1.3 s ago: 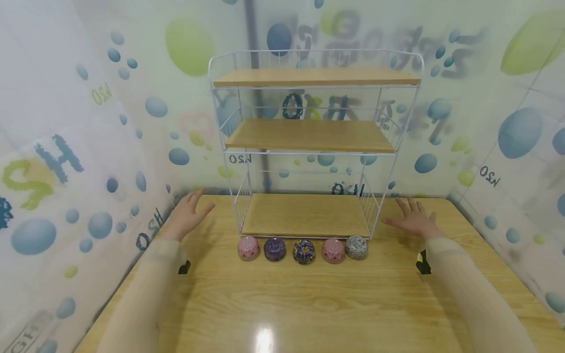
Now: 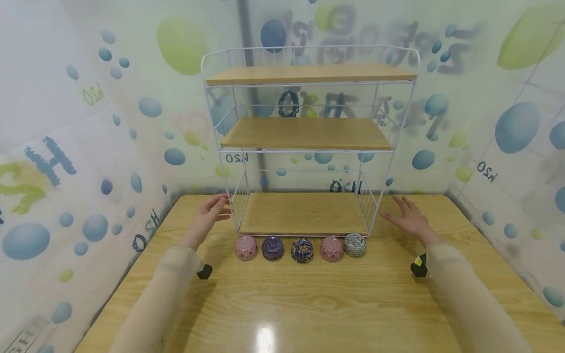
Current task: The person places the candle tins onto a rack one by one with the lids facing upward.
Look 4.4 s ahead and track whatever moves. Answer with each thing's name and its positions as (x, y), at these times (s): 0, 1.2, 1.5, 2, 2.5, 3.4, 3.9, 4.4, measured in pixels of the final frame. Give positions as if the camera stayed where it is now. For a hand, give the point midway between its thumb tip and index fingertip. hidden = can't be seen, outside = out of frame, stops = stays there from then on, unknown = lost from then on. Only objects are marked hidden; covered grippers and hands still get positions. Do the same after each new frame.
right hand: (384, 204) (389, 209) (379, 217) (359, 222) (354, 227) (350, 239) (349, 242) (349, 247)

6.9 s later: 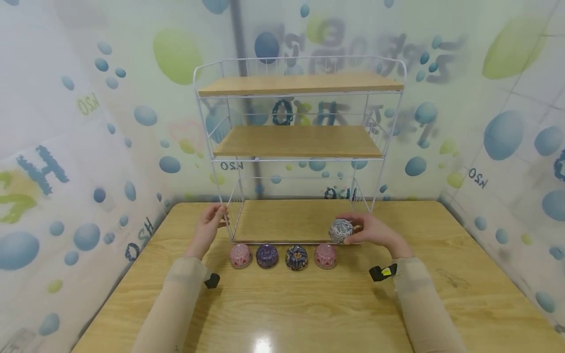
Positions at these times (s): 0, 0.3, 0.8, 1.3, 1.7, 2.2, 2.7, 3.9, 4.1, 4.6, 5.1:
right hand: (336, 229) (336, 229) (331, 228) (332, 223) (330, 221) (329, 224) (331, 219) (330, 218) (330, 220) stops

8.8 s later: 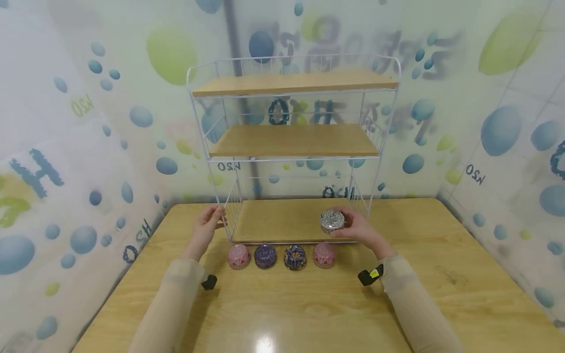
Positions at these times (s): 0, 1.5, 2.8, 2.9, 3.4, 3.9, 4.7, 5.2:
black-and-white patterned candle tin: (332, 222) (323, 204) (322, 193) (321, 193) (318, 190) (312, 184) (313, 165) (299, 159)
right hand: (326, 222) (316, 204) (312, 193) (312, 193) (309, 190) (303, 184) (304, 164) (289, 158)

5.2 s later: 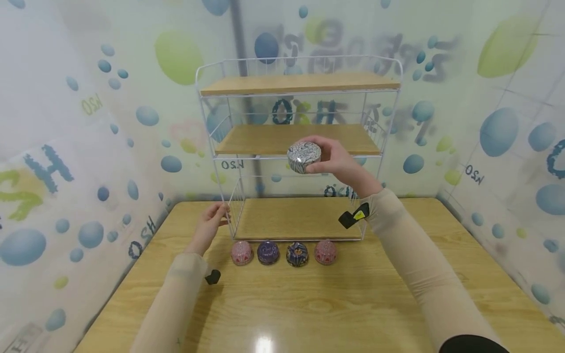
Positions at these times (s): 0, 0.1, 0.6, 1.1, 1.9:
black-and-white patterned candle tin: (304, 157) (301, 156) (292, 142) (286, 126) (277, 96)
right hand: (294, 156) (292, 155) (283, 141) (278, 126) (267, 94)

